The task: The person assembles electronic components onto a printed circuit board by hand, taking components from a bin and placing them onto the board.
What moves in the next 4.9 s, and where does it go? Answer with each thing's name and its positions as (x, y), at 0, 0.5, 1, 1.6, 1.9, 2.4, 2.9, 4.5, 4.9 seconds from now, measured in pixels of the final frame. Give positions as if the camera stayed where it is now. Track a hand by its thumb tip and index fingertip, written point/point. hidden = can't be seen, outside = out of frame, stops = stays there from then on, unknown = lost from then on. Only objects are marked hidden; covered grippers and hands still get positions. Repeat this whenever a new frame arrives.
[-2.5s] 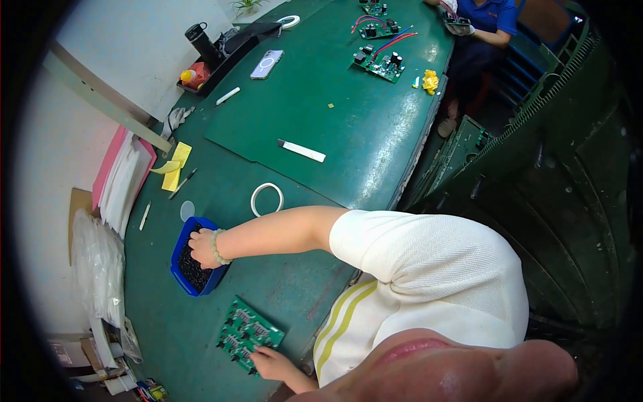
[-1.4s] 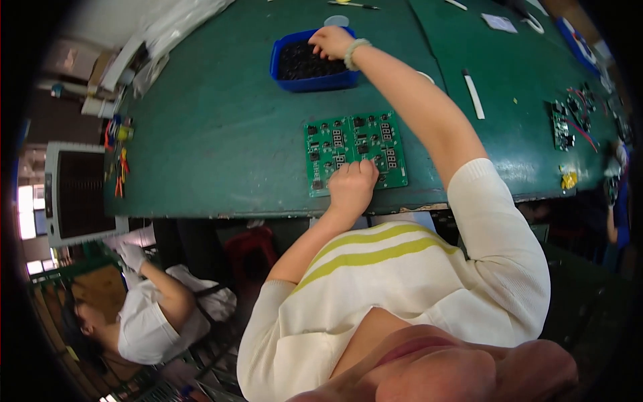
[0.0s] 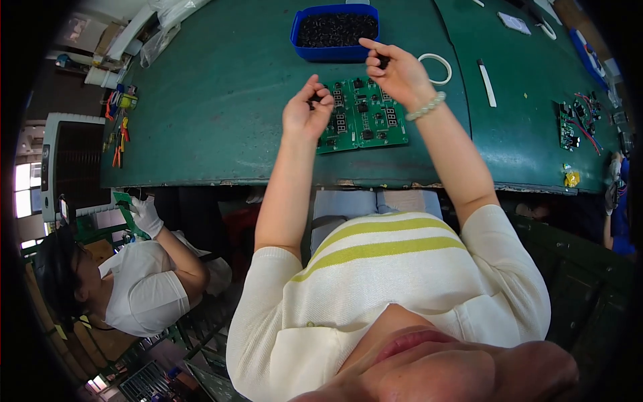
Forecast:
handful of small black components: (383, 62) (413, 82) hidden hidden hidden hidden (406, 84) hidden (400, 75)
handful of small black components: (314, 99) (291, 110) hidden hidden hidden hidden hidden (307, 98) (308, 98)
left hand: (313, 85)/(316, 78) (289, 88)/(298, 84) (308, 86)/(312, 91) (321, 93)/(319, 93) (323, 91)/(317, 91) (323, 92)/(319, 91) (323, 92)/(320, 91) (313, 76)/(318, 81) (320, 80)/(324, 79)
right hand: (380, 47)/(365, 43) (404, 70)/(397, 69) (394, 71)/(393, 73) (392, 79)/(389, 77) (392, 79)/(390, 77) (400, 66)/(389, 62) (397, 68)/(389, 72) (389, 73)/(383, 73) (398, 61)/(389, 65)

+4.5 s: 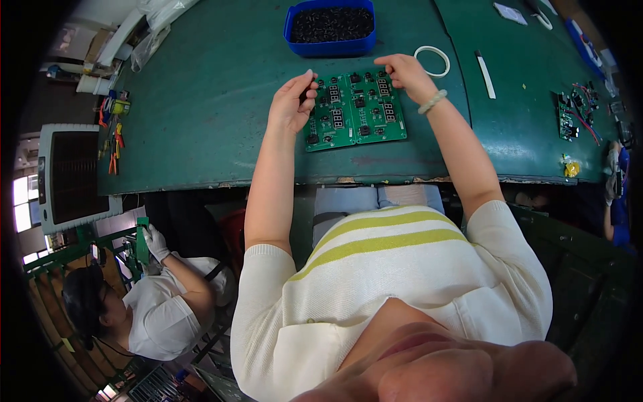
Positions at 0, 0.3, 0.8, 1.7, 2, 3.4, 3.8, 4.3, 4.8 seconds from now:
handful of small black components: hidden (398, 69) (399, 79) hidden hidden hidden hidden (405, 88) hidden
handful of small black components: (303, 95) (304, 96) hidden hidden hidden (287, 110) (288, 113) hidden hidden
left hand: (308, 73)/(314, 77) (316, 77)/(320, 75) (324, 87)/(319, 85) (322, 88)/(324, 85) (317, 81)/(317, 81) (286, 89)/(293, 92) (294, 92)/(299, 91) (324, 104)/(318, 103) (329, 104)/(324, 104)
right hand: (386, 67)/(380, 67) (395, 54)/(386, 58) (386, 64)/(382, 67) (369, 80)/(369, 80) (371, 78)/(371, 79) (342, 76)/(342, 75) (344, 76)/(341, 75) (397, 76)/(388, 75) (409, 85)/(400, 83)

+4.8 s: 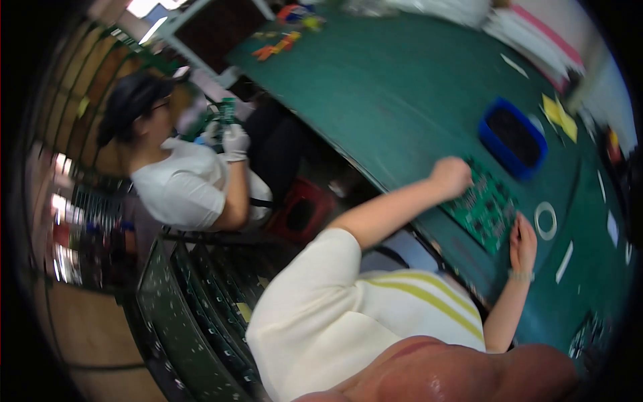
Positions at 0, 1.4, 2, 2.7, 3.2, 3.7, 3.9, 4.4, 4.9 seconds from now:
left hand: (469, 185)/(466, 181) (466, 177)/(462, 175) (472, 162)/(475, 165) (470, 187)/(468, 180) (466, 189)/(467, 184) (464, 190)/(467, 184) (465, 188)/(467, 184) (470, 152)/(471, 161) (484, 187)/(480, 184)

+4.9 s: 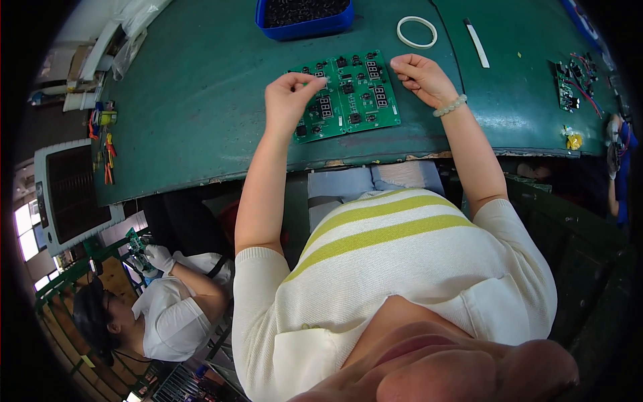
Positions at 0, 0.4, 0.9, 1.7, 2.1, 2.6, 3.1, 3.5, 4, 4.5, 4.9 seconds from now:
left hand: (320, 78)/(317, 78) (338, 92)/(330, 87) (338, 91)/(333, 89) (340, 92)/(337, 87) (338, 93)/(336, 89) (337, 95)/(336, 91) (317, 71)/(318, 75) (276, 75)/(283, 74) (313, 73)/(308, 75) (322, 88)/(319, 82) (328, 86)/(319, 78)
right hand: (397, 64)/(392, 63) (389, 70)/(390, 65) (389, 74)/(387, 70) (386, 66)/(385, 62) (385, 66)/(383, 63) (385, 69)/(384, 65) (400, 58)/(392, 57) (381, 54)/(376, 60) (335, 76)/(339, 76) (351, 87)/(351, 81) (355, 90)/(354, 87)

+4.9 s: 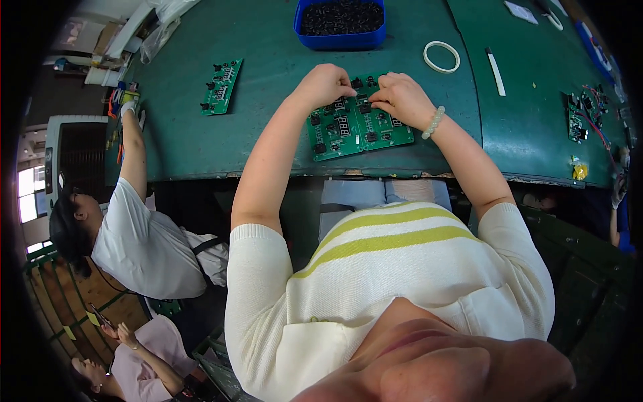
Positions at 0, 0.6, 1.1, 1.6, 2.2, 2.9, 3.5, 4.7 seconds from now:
left hand: (353, 98)/(345, 90) (343, 97)/(341, 93) (341, 95)/(342, 92) (338, 92)/(339, 92) (326, 82)/(331, 80) (345, 106)/(337, 99) (343, 102)/(339, 99) (341, 102)/(338, 101)
right hand: (379, 105)/(378, 102) (378, 108)/(376, 102) (378, 108)/(376, 102) (382, 104)/(374, 102) (400, 84)/(392, 89) (387, 97)/(385, 93) (382, 107)/(385, 102) (404, 84)/(395, 78)

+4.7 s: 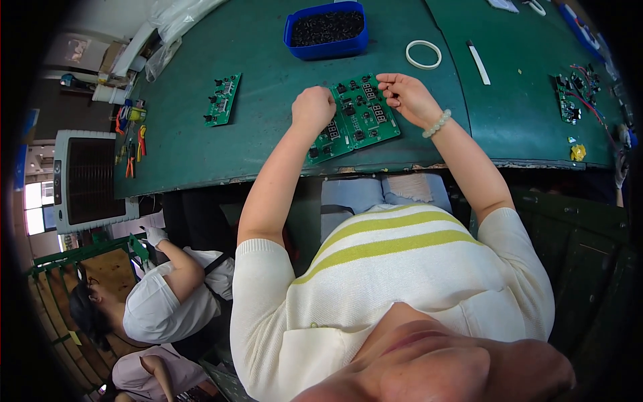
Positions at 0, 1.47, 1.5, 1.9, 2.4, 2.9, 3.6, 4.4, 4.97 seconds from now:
green double circuit board with digit displays: (347, 119) (347, 119) (347, 119) (347, 119) (347, 119) (340, 119) (340, 118) (337, 103) (337, 103)
left hand: (332, 106)/(329, 106) (298, 132)/(302, 128) (298, 131)/(302, 127) (314, 133)/(311, 135) (318, 136)/(313, 140) (322, 140)/(317, 140) (324, 144)/(321, 140) (282, 113)/(297, 113) (302, 112)/(310, 112)
right hand: (387, 83)/(379, 79) (372, 103)/(372, 102) (373, 103)/(372, 102) (373, 117)/(372, 114) (371, 118)/(375, 117) (373, 120)/(379, 120) (378, 116)/(377, 113) (379, 81)/(375, 85) (368, 93)/(368, 95)

